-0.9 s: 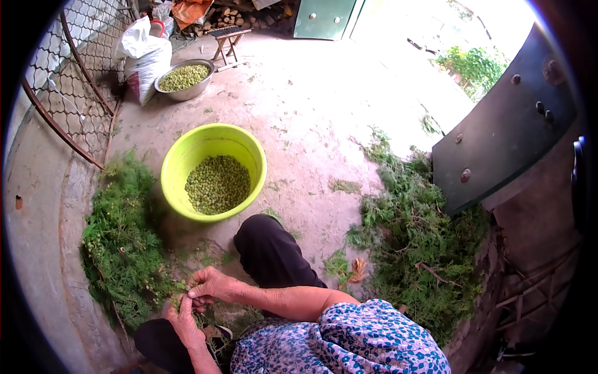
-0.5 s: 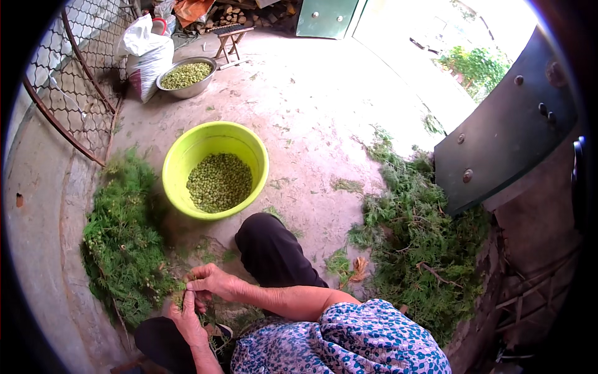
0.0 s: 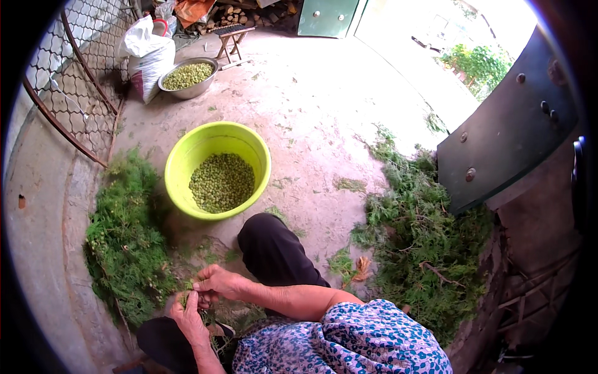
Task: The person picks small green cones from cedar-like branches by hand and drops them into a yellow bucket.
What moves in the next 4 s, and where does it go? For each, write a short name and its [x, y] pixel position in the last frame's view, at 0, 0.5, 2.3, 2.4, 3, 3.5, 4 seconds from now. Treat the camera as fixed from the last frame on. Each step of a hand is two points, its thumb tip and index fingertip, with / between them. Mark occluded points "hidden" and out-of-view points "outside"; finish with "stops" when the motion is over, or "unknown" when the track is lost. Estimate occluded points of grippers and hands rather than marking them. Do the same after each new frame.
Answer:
green cedar branch: [193, 303] [192, 305] [206, 313] [201, 315] [186, 332] [185, 318] [198, 316]
left hand: [192, 292]/[195, 295] [193, 292]/[196, 293] [195, 295]/[198, 295] [189, 297]/[192, 297] [143, 300]/[154, 299] [141, 293]/[147, 289] [183, 303]/[173, 293]
right hand: [193, 284]/[197, 291] [193, 288]/[189, 288] [194, 270]/[199, 280] [197, 260]/[197, 272] [228, 181]/[223, 179] [195, 286]/[185, 274] [189, 304]/[178, 289]

